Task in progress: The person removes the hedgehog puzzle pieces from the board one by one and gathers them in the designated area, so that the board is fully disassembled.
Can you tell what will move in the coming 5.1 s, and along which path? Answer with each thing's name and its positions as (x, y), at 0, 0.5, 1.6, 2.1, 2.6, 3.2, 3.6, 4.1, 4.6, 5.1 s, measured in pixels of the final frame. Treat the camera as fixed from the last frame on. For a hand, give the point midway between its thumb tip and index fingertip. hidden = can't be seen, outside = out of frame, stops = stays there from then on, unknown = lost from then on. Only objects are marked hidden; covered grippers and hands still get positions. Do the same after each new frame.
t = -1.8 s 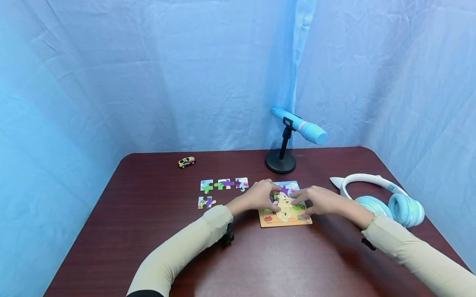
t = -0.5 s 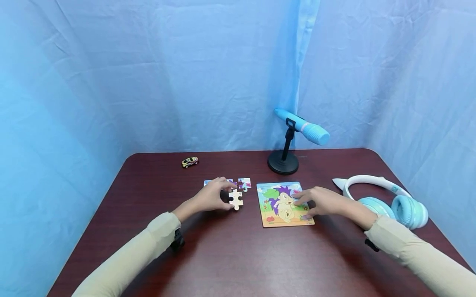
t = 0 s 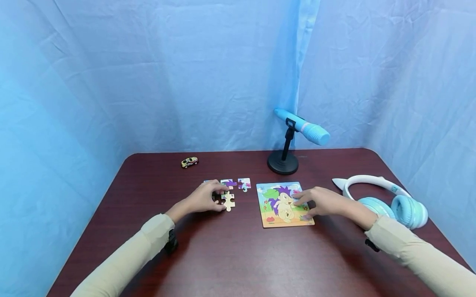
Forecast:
left hand: (232, 198) (230, 198) (278, 199) (297, 204) (299, 203) (300, 201) (302, 202) (304, 197) (301, 201) (301, 202)

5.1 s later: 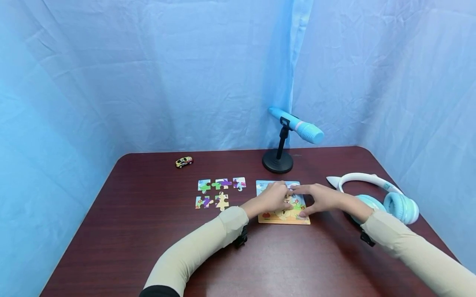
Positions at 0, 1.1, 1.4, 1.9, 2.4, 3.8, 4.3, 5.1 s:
blue and cream side puzzle piece: (293, 200) (286, 196) (268, 193) (239, 196) stops
left hand: (296, 200) (288, 199) (269, 193) (242, 196) (239, 199) (257, 201) (276, 210) (278, 213)

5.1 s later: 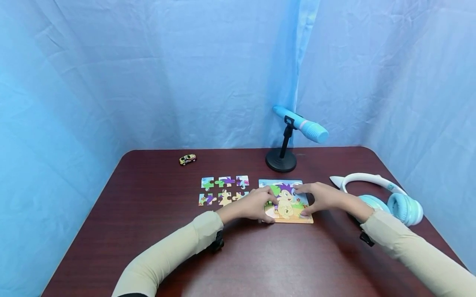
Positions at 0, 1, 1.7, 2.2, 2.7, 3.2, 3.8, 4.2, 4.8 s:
orange corner puzzle piece with red apple: (271, 211) (270, 211) (266, 207) (233, 204) (211, 211) (206, 217) stops
left hand: (281, 212) (279, 211) (274, 207) (240, 204) (218, 209) (213, 214) (212, 218) (229, 210) (273, 209)

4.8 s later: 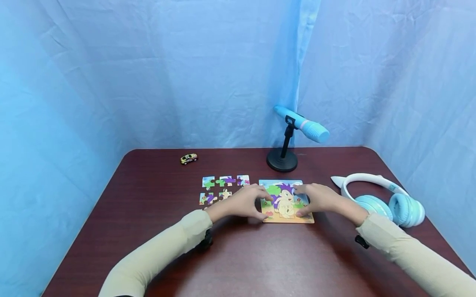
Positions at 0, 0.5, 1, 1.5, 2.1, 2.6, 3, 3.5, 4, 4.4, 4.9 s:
cream and orange edge puzzle piece: (286, 213) (286, 213) (285, 211) (286, 210) (271, 204) (239, 207) (227, 213) (225, 216) stops
left hand: (274, 208) (287, 209) (288, 209) (288, 209) (272, 203) (241, 206) (229, 213) (226, 215) (226, 216) (226, 216) (241, 210)

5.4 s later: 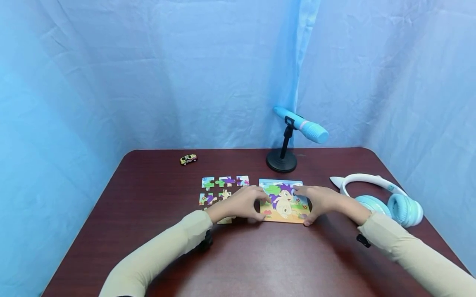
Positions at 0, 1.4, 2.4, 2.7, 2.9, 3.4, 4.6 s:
yellow-green corner puzzle piece: (300, 212) (300, 212) (301, 212) (300, 212) (297, 210) (282, 208) (247, 212)
left hand: (272, 209) (299, 212) (301, 210) (300, 210) (298, 207) (284, 204) (250, 209)

